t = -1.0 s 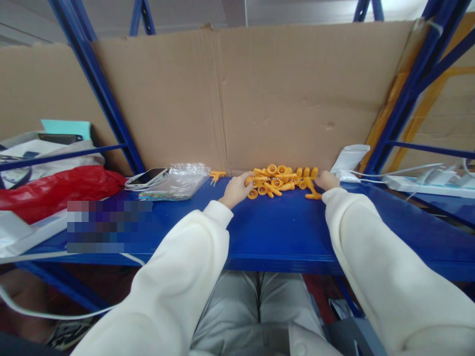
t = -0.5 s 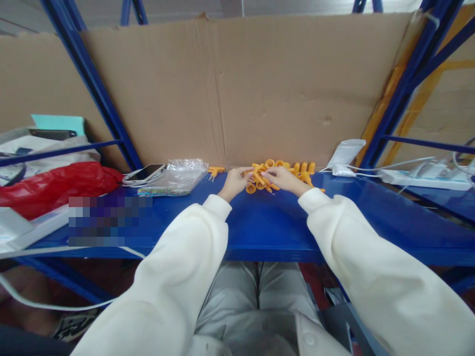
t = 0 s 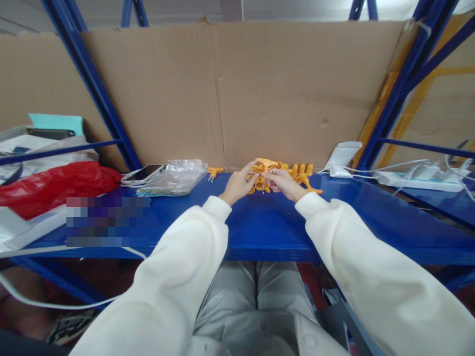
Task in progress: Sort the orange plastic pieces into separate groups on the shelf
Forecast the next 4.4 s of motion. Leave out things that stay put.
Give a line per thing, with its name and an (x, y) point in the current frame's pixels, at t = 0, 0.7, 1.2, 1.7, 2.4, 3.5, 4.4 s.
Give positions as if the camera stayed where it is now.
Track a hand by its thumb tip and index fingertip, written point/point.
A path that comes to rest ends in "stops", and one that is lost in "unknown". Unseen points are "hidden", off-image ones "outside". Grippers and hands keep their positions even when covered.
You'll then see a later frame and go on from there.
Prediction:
orange T-shaped plastic piece: (265, 165) (266, 160) (233, 160) (228, 165) (223, 170) stops
left hand: (258, 177)/(259, 163) (264, 183)/(263, 179) (233, 172)/(232, 170) unknown
right hand: (256, 172)/(268, 179) (262, 171)/(264, 170) (275, 173)/(276, 169) (274, 174)/(275, 171) (272, 175)/(274, 174) (272, 176)/(272, 179) (261, 176)/(264, 181)

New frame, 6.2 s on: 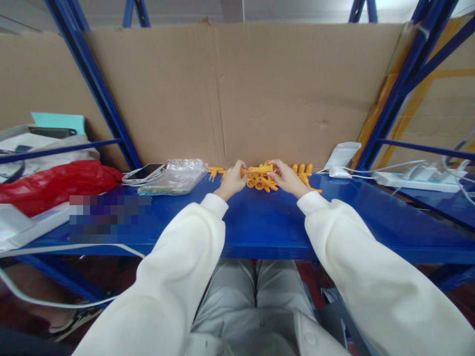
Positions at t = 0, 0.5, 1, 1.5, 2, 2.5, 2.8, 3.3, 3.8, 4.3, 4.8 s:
left hand: (244, 176)/(246, 169) (242, 169)/(247, 160) (241, 170)/(244, 155) (243, 170)/(244, 153) (243, 171)/(246, 154) (243, 169)/(245, 153) (245, 171)/(246, 154) (256, 177)/(252, 162) (257, 175)/(252, 160) (260, 173)/(255, 157) (263, 175)/(254, 160)
right hand: (266, 173)/(265, 166) (265, 166)/(268, 164) (266, 161)/(270, 171) (267, 163)/(272, 170) (264, 165)/(272, 172) (261, 166)/(269, 170) (263, 165)/(272, 171) (278, 162)/(283, 171) (280, 158)/(283, 168) stops

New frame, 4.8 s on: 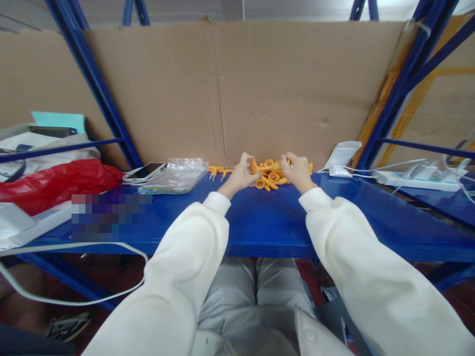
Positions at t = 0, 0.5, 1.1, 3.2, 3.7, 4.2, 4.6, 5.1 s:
left hand: (264, 174)/(255, 159) (262, 180)/(255, 166) (255, 178)/(253, 163) stops

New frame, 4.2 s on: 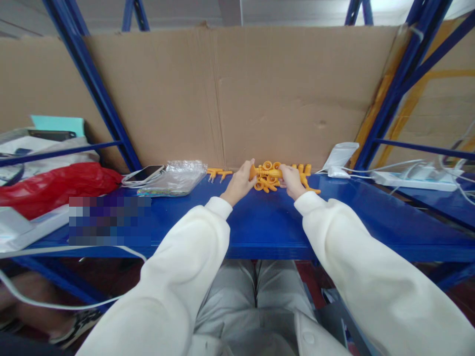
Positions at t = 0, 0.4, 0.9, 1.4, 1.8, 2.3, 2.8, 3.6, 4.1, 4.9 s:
right hand: (275, 165)/(282, 171) (276, 166)/(282, 172) (276, 166)/(282, 173) (279, 160)/(286, 168) (277, 159)/(285, 169) (277, 162)/(283, 169) (272, 170)/(278, 176) (269, 166)/(281, 175) (263, 175)/(270, 177) (272, 177)/(266, 167)

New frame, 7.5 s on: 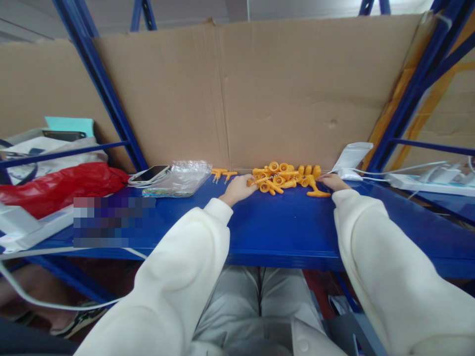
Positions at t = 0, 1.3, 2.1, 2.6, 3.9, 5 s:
orange T-shaped plastic piece: (257, 180) (270, 169) (272, 162) (230, 172) (233, 173) (239, 175)
left hand: (255, 185)/(255, 183) (272, 188)/(270, 189) (271, 184)/(270, 184) (236, 179)/(238, 182) (234, 179)/(234, 173) (250, 184)/(259, 179)
right hand: (318, 178)/(317, 179) (266, 174)/(277, 184) (267, 178)/(272, 182) (274, 180)/(276, 184) (272, 182)/(274, 186) (269, 185)/(274, 191)

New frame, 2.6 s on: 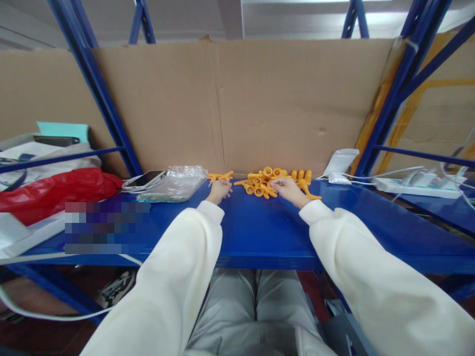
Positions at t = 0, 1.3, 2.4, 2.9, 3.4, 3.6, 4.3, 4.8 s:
orange T-shaped plastic piece: (225, 177) (228, 178) (234, 180) (234, 180) (234, 180) (234, 180) hidden hidden
orange T-handled piece with tapered sleeve: hidden hidden (260, 185) (260, 183) (262, 188) (261, 186) (259, 175) (258, 177)
left hand: (231, 184)/(233, 186) (229, 184)/(229, 178) (245, 189)/(253, 184) (253, 186)/(264, 183) (255, 193)/(266, 182) (252, 191)/(257, 185) (247, 179)/(249, 170) (248, 183)/(250, 174)
right hand: (268, 185)/(270, 188) (265, 186)/(268, 191) (263, 189)/(268, 196) (260, 190)/(258, 177) (262, 192)/(261, 189) (267, 186)/(264, 181) (269, 173)/(267, 171) (271, 181)/(265, 171)

